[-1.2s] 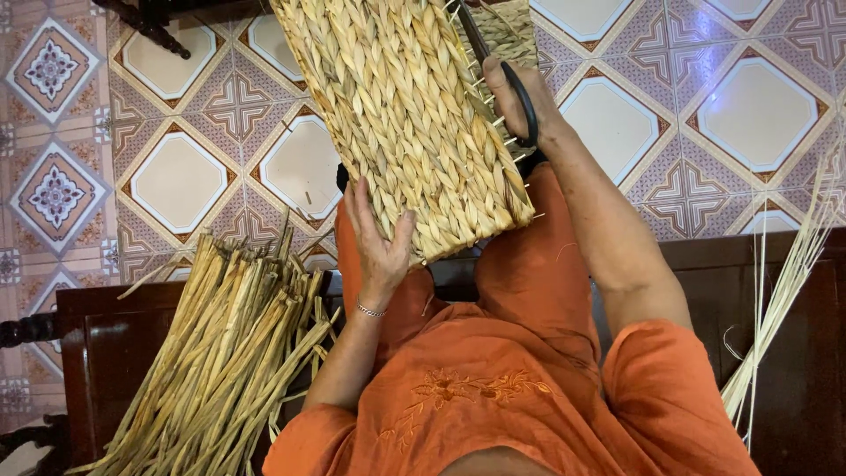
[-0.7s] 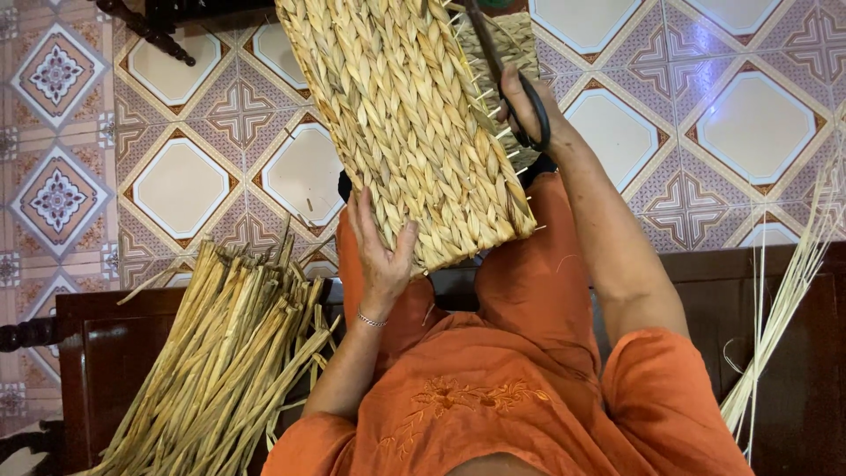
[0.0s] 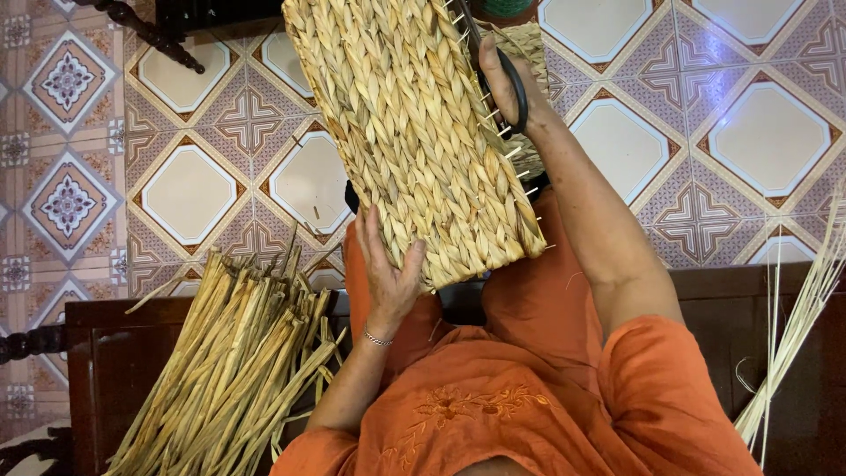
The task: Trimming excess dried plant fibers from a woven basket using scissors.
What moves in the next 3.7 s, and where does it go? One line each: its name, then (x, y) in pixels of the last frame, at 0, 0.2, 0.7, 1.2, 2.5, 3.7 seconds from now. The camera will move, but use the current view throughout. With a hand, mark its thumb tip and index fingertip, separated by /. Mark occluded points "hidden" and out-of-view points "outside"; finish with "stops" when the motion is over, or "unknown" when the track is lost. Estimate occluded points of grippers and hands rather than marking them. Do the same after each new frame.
woven rectangular basket: (415, 139) (416, 137) (417, 135) (418, 135) (416, 140) (411, 191)
black-handled scissors: (492, 63) (492, 61) (489, 46) (484, 31) (500, 39) (584, 152)
left hand: (419, 242)/(372, 208) (419, 243)/(373, 207) (420, 245)/(373, 208) (423, 245)/(375, 209) (418, 244)/(372, 208) (303, 234)/(296, 224)
right hand: (491, 44)/(488, 90) (485, 48)/(493, 93) (485, 20)/(479, 61) (474, 14)/(475, 56) (475, 4)/(482, 30) (572, 134)/(563, 124)

